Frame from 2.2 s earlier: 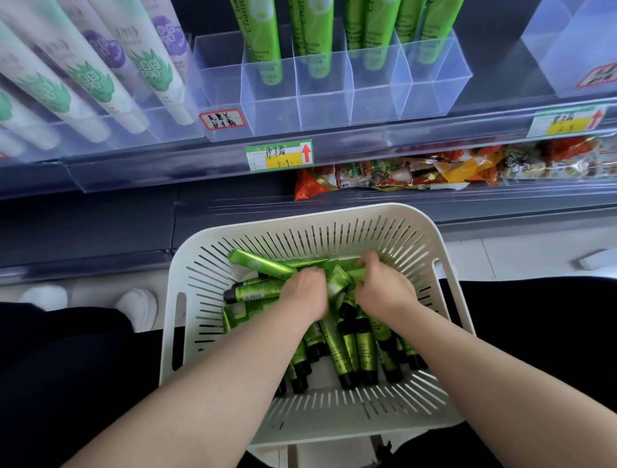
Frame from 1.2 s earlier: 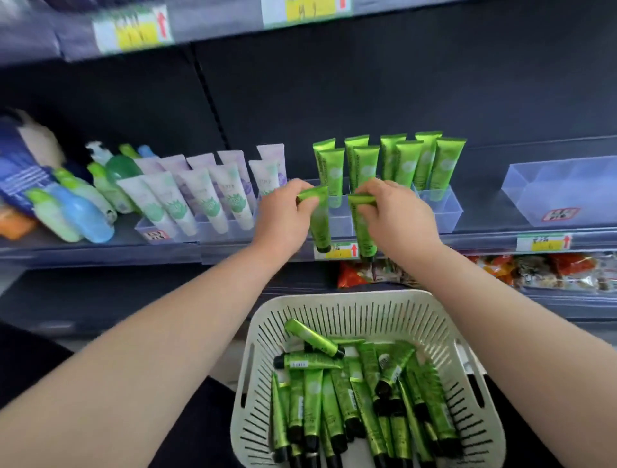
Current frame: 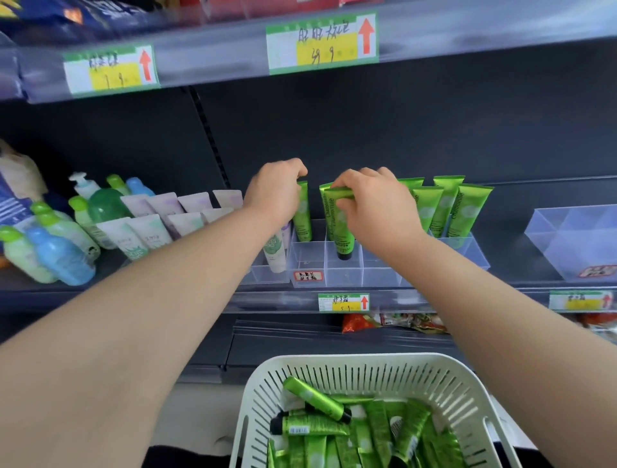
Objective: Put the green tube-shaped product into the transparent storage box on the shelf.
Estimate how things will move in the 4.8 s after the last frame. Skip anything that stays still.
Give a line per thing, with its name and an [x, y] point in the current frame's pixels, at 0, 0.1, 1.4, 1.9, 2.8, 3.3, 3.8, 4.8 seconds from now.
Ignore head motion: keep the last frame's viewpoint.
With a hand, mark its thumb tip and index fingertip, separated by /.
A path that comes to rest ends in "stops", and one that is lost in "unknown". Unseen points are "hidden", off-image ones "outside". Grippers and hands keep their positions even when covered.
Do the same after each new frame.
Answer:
green tube with black cap: [340, 224] [332, 216] [314, 224] stops
green tube with black cap: [316, 399] [316, 399] [316, 399] [316, 399] [316, 399] [316, 399] [315, 400] [345, 395]
green tube with black cap: [410, 432] [410, 432] [410, 432] [410, 432] hidden hidden [378, 430] [384, 401]
left hand: [290, 184]/[301, 169] [288, 188]/[297, 174] [283, 236]/[296, 228] [303, 344]/[324, 338] [324, 451]/[334, 438] [326, 442]/[337, 428] [309, 416]/[328, 392] [337, 372]/[327, 374]
right hand: [341, 194]/[335, 180] [333, 187]/[327, 174] [321, 207]/[311, 191] [370, 363]/[359, 346] [389, 461]/outside [393, 449]/[397, 400] [377, 442]/[379, 399] [383, 384]/[379, 370]

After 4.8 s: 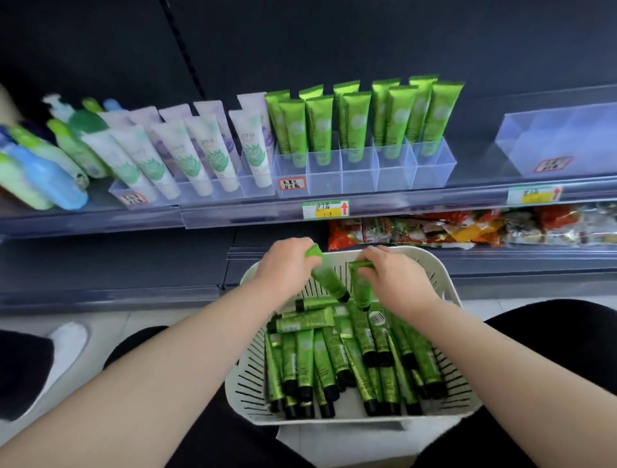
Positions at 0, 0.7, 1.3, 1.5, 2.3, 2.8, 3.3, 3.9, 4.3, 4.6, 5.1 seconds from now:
green tube with black cap: [327, 275] [429, 107] [431, 127] stops
green tube with black cap: [362, 286] [459, 134] [457, 118] [448, 123] [444, 129] [453, 129] stops
green tube with black cap: [303, 321] [303, 321] [303, 321] [303, 321] [303, 321] [303, 321] [303, 321] [320, 315] [322, 314] [318, 313] [364, 189]
green tube with black cap: hidden hidden hidden hidden [362, 359] [362, 359] [362, 359] [360, 355] [361, 328] [360, 306] [411, 218]
left hand: [320, 258]/[311, 261] [429, 63]/[435, 53] [427, 88]/[440, 86] [421, 84]/[440, 68] [382, 123]/[408, 111] [333, 248]/[350, 245] [302, 319]/[313, 309] [299, 323]/[312, 314] [309, 330]/[312, 328] [326, 301]/[326, 287] [362, 168]/[365, 155]
right hand: [359, 264]/[357, 256] [488, 88]/[477, 80] [485, 69]/[475, 63] [471, 81]/[463, 71] [455, 126]/[447, 103] [392, 266]/[379, 253] [367, 340]/[350, 322] [357, 333]/[358, 326] [356, 308]/[354, 303] [357, 290]/[354, 284] [410, 191]/[407, 184]

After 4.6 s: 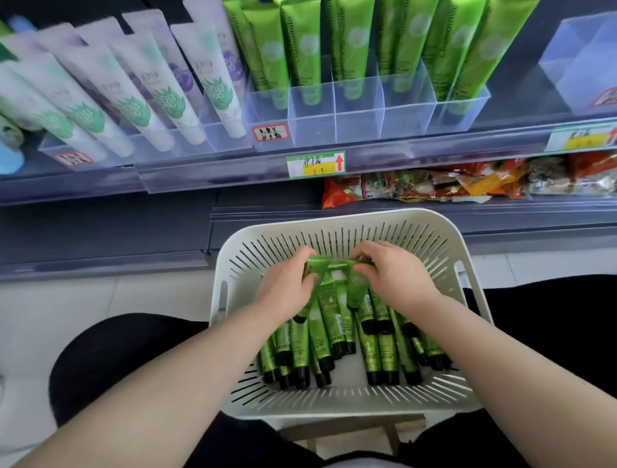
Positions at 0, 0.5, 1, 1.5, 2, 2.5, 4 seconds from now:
green tube with black cap: [310, 287] [367, 142] [422, 8] [409, 50] [400, 50] stops
green tube with black cap: [357, 286] [430, 184] [486, 97] [478, 88] [459, 17] [431, 24] [428, 67]
left hand: [319, 274]/[319, 258] [361, 111]/[365, 91] outside [399, 10]/outside [374, 27]/[398, 22] [372, 60]/[393, 60] [312, 270]/[328, 264]
right hand: [354, 263]/[351, 256] [428, 142]/[423, 132] [485, 44]/[474, 35] [486, 31]/[476, 22] outside outside [378, 293]/[360, 282]

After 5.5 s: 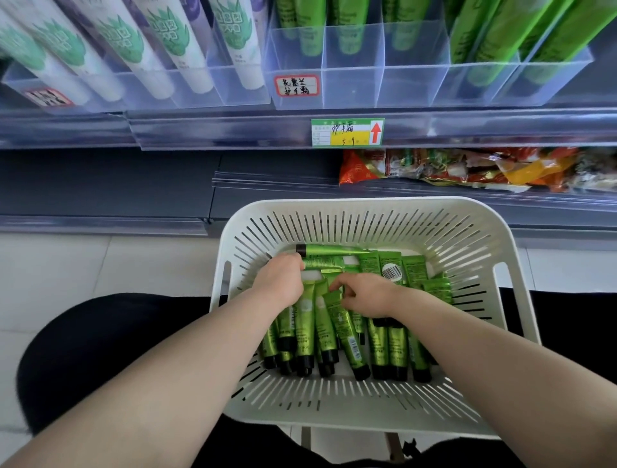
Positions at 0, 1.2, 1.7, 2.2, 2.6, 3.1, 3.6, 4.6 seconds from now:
green tube with black cap: [305, 328] [312, 324] [364, 196] outside outside outside stops
green tube with black cap: [346, 335] [361, 298] [437, 188] [518, 39] [511, 42] outside [432, 13] [431, 9]
left hand: [292, 274]/[301, 265] [316, 290]/[312, 284] [367, 147]/[373, 149] outside outside outside [345, 3]/outside [307, 281]/[321, 272]
right hand: [341, 300]/[329, 288] [358, 275]/[353, 263] [450, 145]/[443, 124] outside outside outside outside [394, 298]/[354, 287]

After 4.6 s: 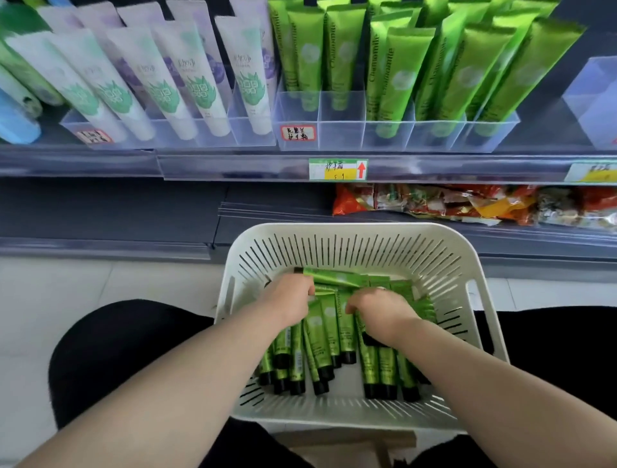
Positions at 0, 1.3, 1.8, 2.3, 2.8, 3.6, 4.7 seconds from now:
green tube with black cap: [318, 340] [320, 348] [326, 316] [342, 116] [341, 65] [329, 87] [329, 87]
green tube with black cap: [346, 328] [350, 348] [360, 312] [405, 174] [414, 123] [357, 41] [352, 97]
left hand: [302, 299]/[314, 291] [301, 313]/[308, 302] [328, 286]/[327, 282] [328, 72]/[329, 56] [337, 16]/[338, 7] [266, 85]/[303, 86] [300, 201]/[323, 201]
right hand: [381, 315]/[345, 305] [352, 329]/[346, 309] [359, 288]/[354, 280] [417, 132]/[410, 119] [427, 67]/[417, 57] outside [363, 193]/[351, 176]

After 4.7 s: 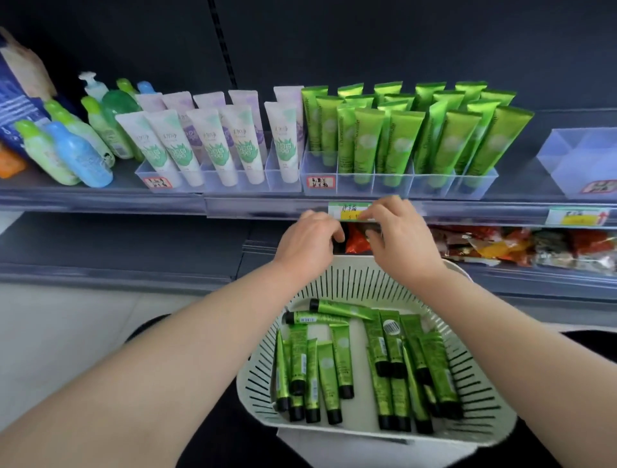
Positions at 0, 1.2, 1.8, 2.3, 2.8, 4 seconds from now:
green tube with black cap: [329, 382] [329, 382] [329, 382] [339, 379] [350, 292] [316, 136]
green tube with black cap: [342, 360] [350, 375] [359, 361] [359, 348] [395, 274] [352, 146]
left hand: [322, 235]/[341, 236] [319, 325]/[322, 322] [307, 342]/[326, 333] [335, 353]/[333, 343] [343, 262]/[350, 259] [279, 107]/[308, 90]
right hand: [375, 229]/[364, 215] [349, 357]/[350, 331] [356, 332]/[354, 325] [356, 324]/[353, 316] [393, 249]/[390, 237] [357, 110]/[353, 97]

